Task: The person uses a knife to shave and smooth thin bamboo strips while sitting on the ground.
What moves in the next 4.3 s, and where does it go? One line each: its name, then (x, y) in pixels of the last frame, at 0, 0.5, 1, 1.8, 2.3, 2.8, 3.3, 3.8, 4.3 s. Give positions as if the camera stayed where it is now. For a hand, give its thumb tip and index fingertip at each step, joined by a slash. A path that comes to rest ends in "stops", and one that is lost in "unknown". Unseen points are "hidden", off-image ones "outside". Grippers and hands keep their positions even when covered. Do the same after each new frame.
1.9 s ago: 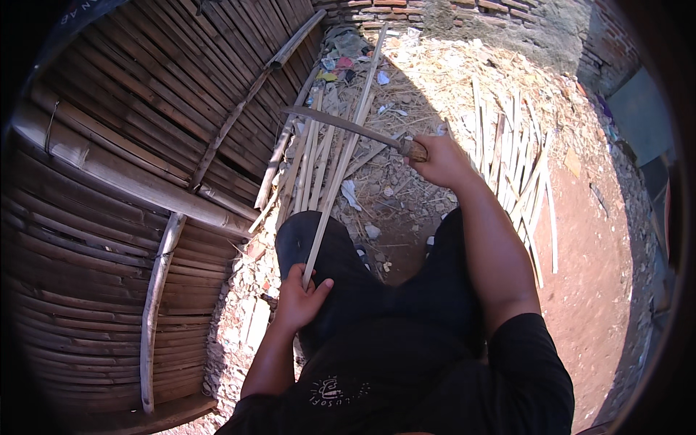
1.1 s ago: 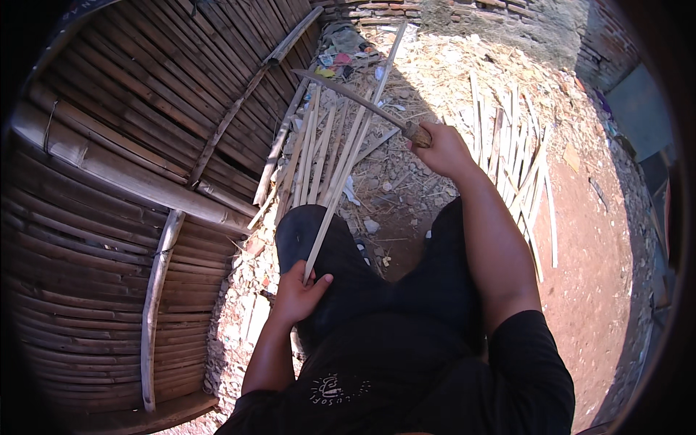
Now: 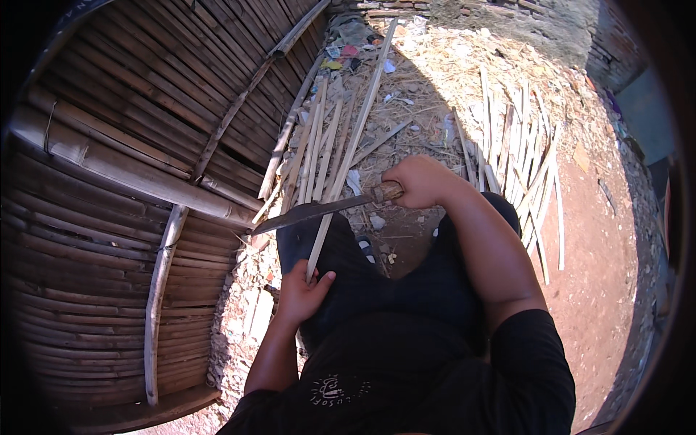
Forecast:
long knife with wooden handle: (329, 208) (331, 198) (356, 150) (321, 222) (335, 180) (375, 124) (346, 150) (321, 227) (352, 138)
long thin bamboo strip: (350, 151) (356, 154) (358, 157) (350, 153) (356, 158) (366, 158) (357, 156) (360, 154) (354, 150)
right hand: (393, 199)/(395, 185) (395, 201)/(397, 185) (404, 181)/(409, 167) (385, 215)/(388, 198) (395, 195)/(400, 181) (410, 164)/(418, 154) (402, 178)/(407, 165) (383, 210)/(385, 196) (404, 170)/(411, 159)

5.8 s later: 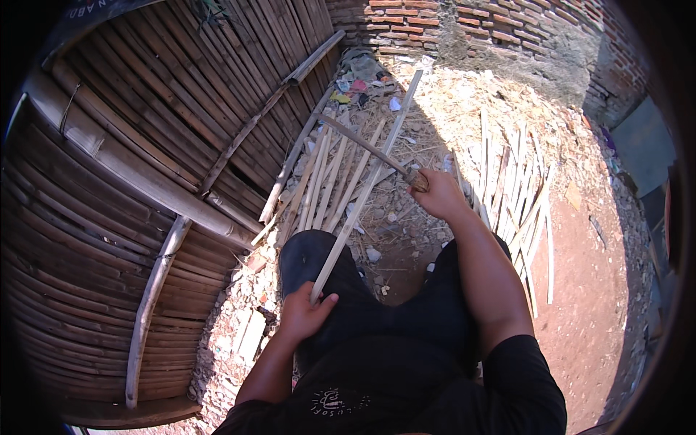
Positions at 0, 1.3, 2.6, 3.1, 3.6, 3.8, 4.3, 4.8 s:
long knife with wooden handle: (373, 150) (379, 146) (326, 249) (360, 170) (375, 152) (375, 156) (346, 198) (329, 235)
right hand: (412, 191)/(418, 184) (416, 191)/(424, 180) (387, 238)/(388, 227) (408, 206)/(412, 194) (414, 195)/(417, 185) (413, 197)/(418, 187) (400, 217)/(405, 207) (392, 234)/(393, 221)

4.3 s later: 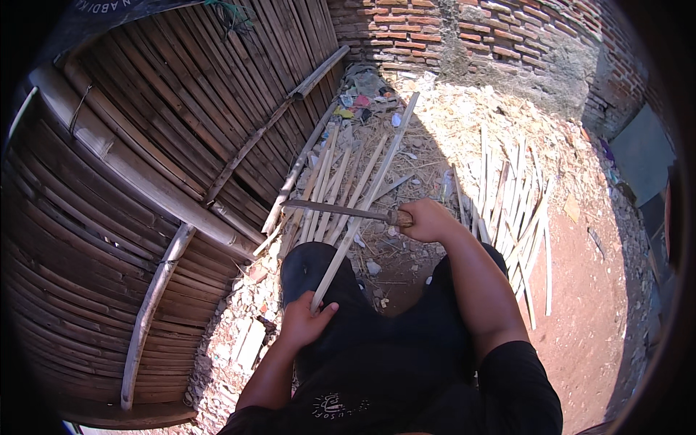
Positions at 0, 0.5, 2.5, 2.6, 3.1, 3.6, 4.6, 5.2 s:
long knife with wooden handle: (348, 211) (331, 247) (374, 176) (349, 213) (383, 172) (329, 255) (397, 165) (347, 210)
right hand: (400, 231)/(405, 220) (392, 247)/(393, 234) (411, 215)/(417, 206) (398, 238)/(399, 227) (414, 214)/(417, 203) (392, 250)/(390, 237) (419, 206)/(423, 196) (402, 231)/(404, 219)

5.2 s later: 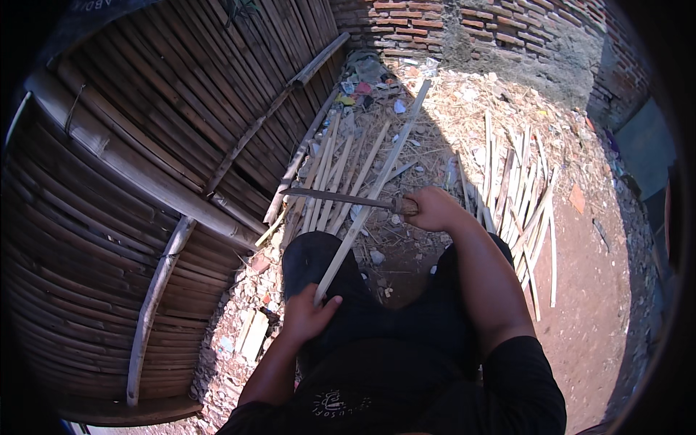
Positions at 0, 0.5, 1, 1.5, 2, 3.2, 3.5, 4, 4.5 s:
long knife with wooden handle: (349, 199) (332, 232) (394, 152) (342, 216) (332, 225) (376, 157) (363, 171) (375, 153) (332, 227)
right hand: (406, 220)/(408, 208) (395, 239)/(396, 225) (425, 194)/(431, 184) (402, 224)/(405, 212) (396, 232)/(398, 218) (417, 198)/(421, 188) (412, 206)/(417, 194) (416, 193)/(422, 184) (395, 232)/(396, 218)

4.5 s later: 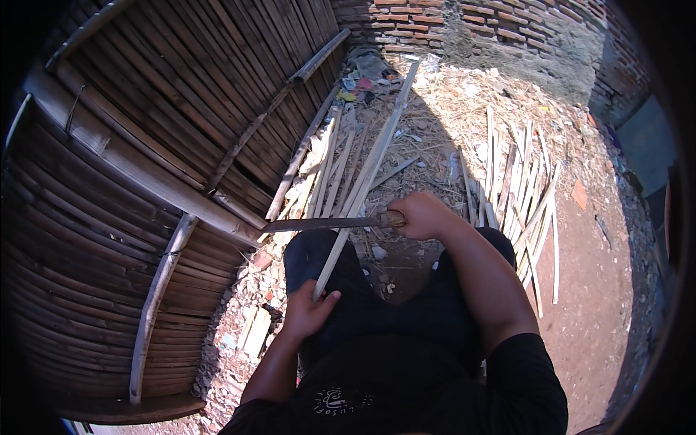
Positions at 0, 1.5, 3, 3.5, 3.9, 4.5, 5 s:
long knife with wooden handle: (333, 223) (361, 173) (413, 134) (327, 242) (404, 133) (362, 169) (340, 209)
long thin bamboo strip: (368, 181) (381, 190) (388, 189) (368, 182) (380, 185) (372, 185) (371, 185)
right hand: (397, 227)/(397, 213) (412, 206)/(416, 193) (430, 177)/(437, 169) (393, 233)/(392, 220) (425, 179)/(432, 173) (414, 201)/(417, 187) (397, 222)/(401, 209)

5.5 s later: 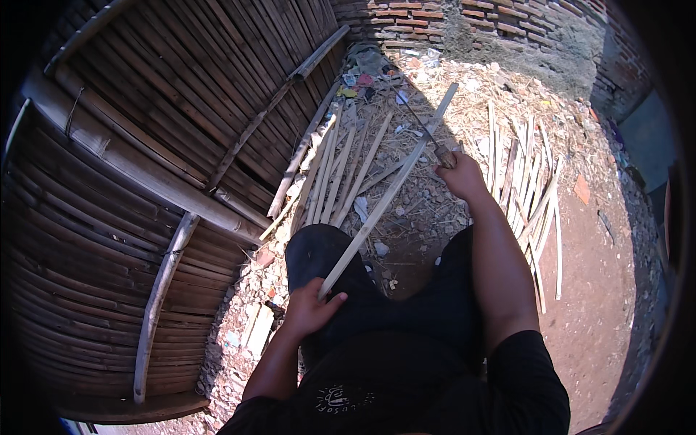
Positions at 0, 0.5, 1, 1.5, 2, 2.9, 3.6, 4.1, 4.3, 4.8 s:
long knife with wooden handle: (421, 123) (332, 227) (414, 124) (331, 227) (369, 155) (353, 181) (410, 126) (340, 218) (398, 128) (329, 230)
long thin bamboo strip: (393, 190) (372, 182) (386, 183) (371, 178) (374, 180) (375, 181) (381, 180) (373, 179) (380, 182) (368, 175)
right hand: (433, 170)/(443, 164) (395, 228)/(398, 214) (431, 170)/(440, 165) (395, 225)/(398, 211) (414, 195)/(418, 182) (405, 207)/(409, 194) (427, 169)/(435, 161) (404, 217)/(405, 203) (430, 174)/(435, 165) (399, 226)/(394, 212)

